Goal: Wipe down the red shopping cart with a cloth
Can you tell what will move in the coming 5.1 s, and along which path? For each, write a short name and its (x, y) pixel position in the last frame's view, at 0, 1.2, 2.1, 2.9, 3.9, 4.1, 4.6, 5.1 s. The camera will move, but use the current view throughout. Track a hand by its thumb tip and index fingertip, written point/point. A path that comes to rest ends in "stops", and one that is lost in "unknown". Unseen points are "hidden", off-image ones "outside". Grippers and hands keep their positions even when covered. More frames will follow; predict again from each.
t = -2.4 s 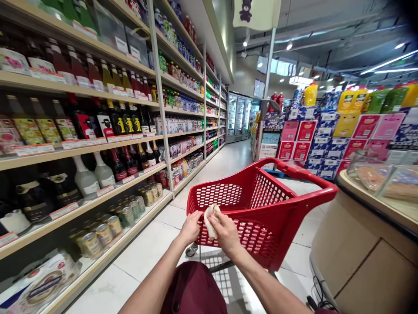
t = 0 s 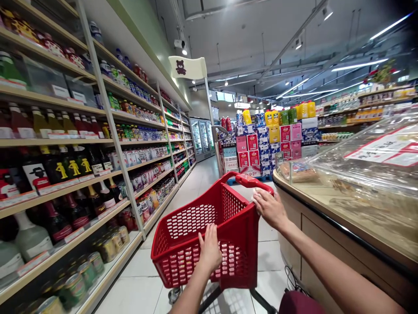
white cloth: (257, 201) (253, 203) (247, 206) (244, 208) (247, 209) (228, 221) (230, 219) (219, 225)
left hand: (214, 256)/(215, 227) (217, 262)/(216, 230) (217, 261)/(217, 230) (218, 260)/(218, 230) (218, 261)/(218, 231) (216, 261)/(217, 231) (203, 264)/(204, 235) (203, 258)/(203, 234)
right hand: (251, 204)/(246, 200) (252, 211)/(246, 207) (250, 213)/(243, 206) (252, 213)/(246, 206) (244, 219)/(237, 211) (238, 224)/(230, 217) (229, 228)/(222, 220) (222, 232)/(217, 220)

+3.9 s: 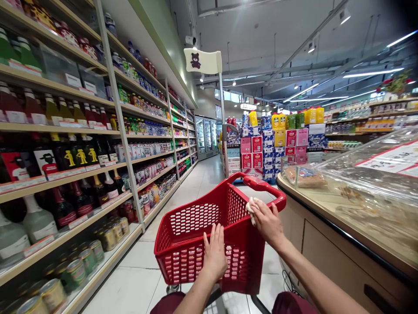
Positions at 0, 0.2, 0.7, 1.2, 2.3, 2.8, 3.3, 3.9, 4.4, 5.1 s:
white cloth: (252, 208) (233, 219) (234, 218) (223, 223) (191, 244) (168, 250) (199, 242) (194, 243) (177, 246) (213, 238)
left hand: (220, 258)/(222, 228) (218, 257)/(220, 228) (205, 259)/(207, 231) (206, 253)/(206, 230) (189, 249)/(195, 237) (171, 255)/(177, 241) (188, 249)/(194, 237) (187, 251)/(194, 237) (178, 251)/(185, 236) (202, 247)/(208, 235)
right hand: (249, 219)/(242, 210) (242, 223)/(234, 215) (233, 226)/(226, 217) (226, 229)/(221, 217) (228, 235)/(223, 227) (228, 233)/(223, 228) (235, 225)/(234, 222) (236, 227)/(232, 221) (235, 229)/(230, 221) (236, 232)/(231, 224)

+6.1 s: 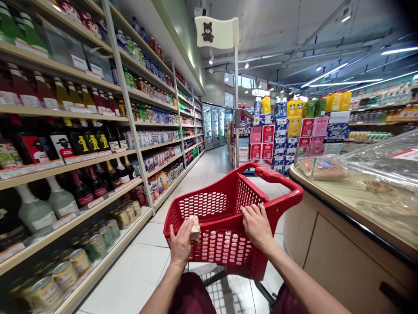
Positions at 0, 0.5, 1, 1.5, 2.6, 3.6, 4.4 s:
white cloth: (194, 227) (196, 226) (219, 224) (229, 220) (221, 221) (247, 202) (251, 202)
left hand: (192, 232)/(201, 219) (195, 231)/(202, 219) (209, 228)/(216, 217) (216, 226)/(223, 215) (217, 238)/(216, 216) (215, 237)/(215, 217) (223, 239)/(222, 216)
right hand: (244, 217)/(240, 208) (243, 217)/(239, 208) (242, 217)/(238, 208) (243, 217)/(237, 209) (220, 223)/(219, 215) (262, 206)/(253, 200) (264, 204)/(255, 197)

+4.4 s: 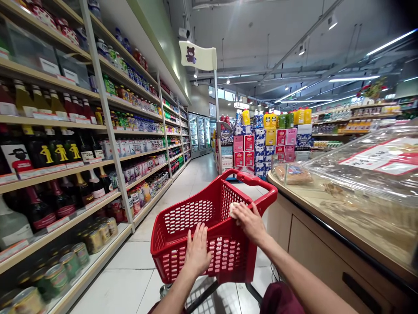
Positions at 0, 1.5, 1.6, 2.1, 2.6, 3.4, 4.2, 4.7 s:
red shopping cart: (209, 229) (213, 228) (214, 228) (216, 227) (217, 229) (219, 222) (218, 215) (223, 214)
white cloth: (234, 210) (226, 215) (233, 212) (233, 210) (215, 221) (222, 216) (219, 227) (239, 231)
left hand: (207, 252)/(206, 227) (215, 249)/(211, 224) (215, 249)/(212, 224) (199, 257)/(199, 231) (198, 256)/(194, 231) (185, 256)/(183, 235) (206, 259)/(205, 238) (208, 247)/(209, 230)
right hand: (246, 211)/(237, 205) (239, 218)/(229, 211) (239, 218)/(230, 210) (234, 221)/(226, 212) (226, 225)/(217, 217) (225, 221)/(218, 213) (223, 240)/(213, 229) (242, 243)/(234, 229)

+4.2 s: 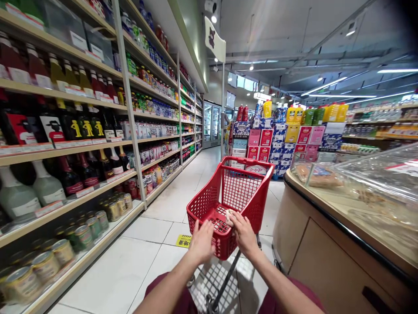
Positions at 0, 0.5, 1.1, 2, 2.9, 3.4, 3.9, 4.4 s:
red shopping cart: (230, 205) (235, 205) (240, 197) (240, 205) (241, 205) stops
white cloth: (230, 216) (250, 224) (261, 217) (247, 225) (248, 221) (268, 231) (270, 229) (249, 230)
left hand: (215, 244)/(215, 225) (217, 233)/(219, 218) (235, 230)/(237, 216) (228, 246)/(233, 226) (226, 247)/(232, 226) (228, 249)/(234, 229) (231, 250)/(235, 229) (231, 252)/(237, 230)
right hand: (233, 229)/(224, 218) (253, 235)/(245, 220) (251, 222)/(252, 213) (258, 235)/(251, 224) (260, 230)/(254, 215) (268, 234)/(261, 229) (271, 238)/(260, 225) (266, 244)/(256, 230)

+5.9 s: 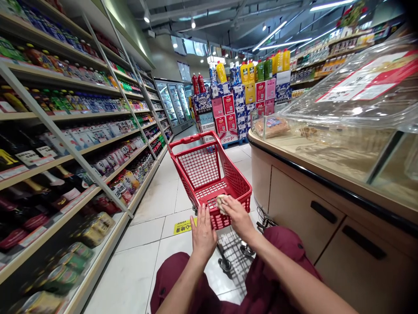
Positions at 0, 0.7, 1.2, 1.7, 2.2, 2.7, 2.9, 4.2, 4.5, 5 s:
white cloth: (222, 204) (213, 205) (223, 227) (228, 221) (234, 214) (248, 187) (240, 203) (215, 212) (221, 219) (219, 194)
left hand: (210, 229)/(209, 208) (208, 228)/(206, 208) (196, 225)/(204, 209) (207, 222)/(210, 206) (228, 220)/(227, 207) (217, 219)/(223, 205) (209, 220)/(211, 201) (203, 222)/(203, 196) (202, 222)/(206, 199) (204, 221)/(210, 205)
right hand: (235, 207)/(226, 200) (226, 211)/(216, 203) (223, 229)/(213, 225) unknown

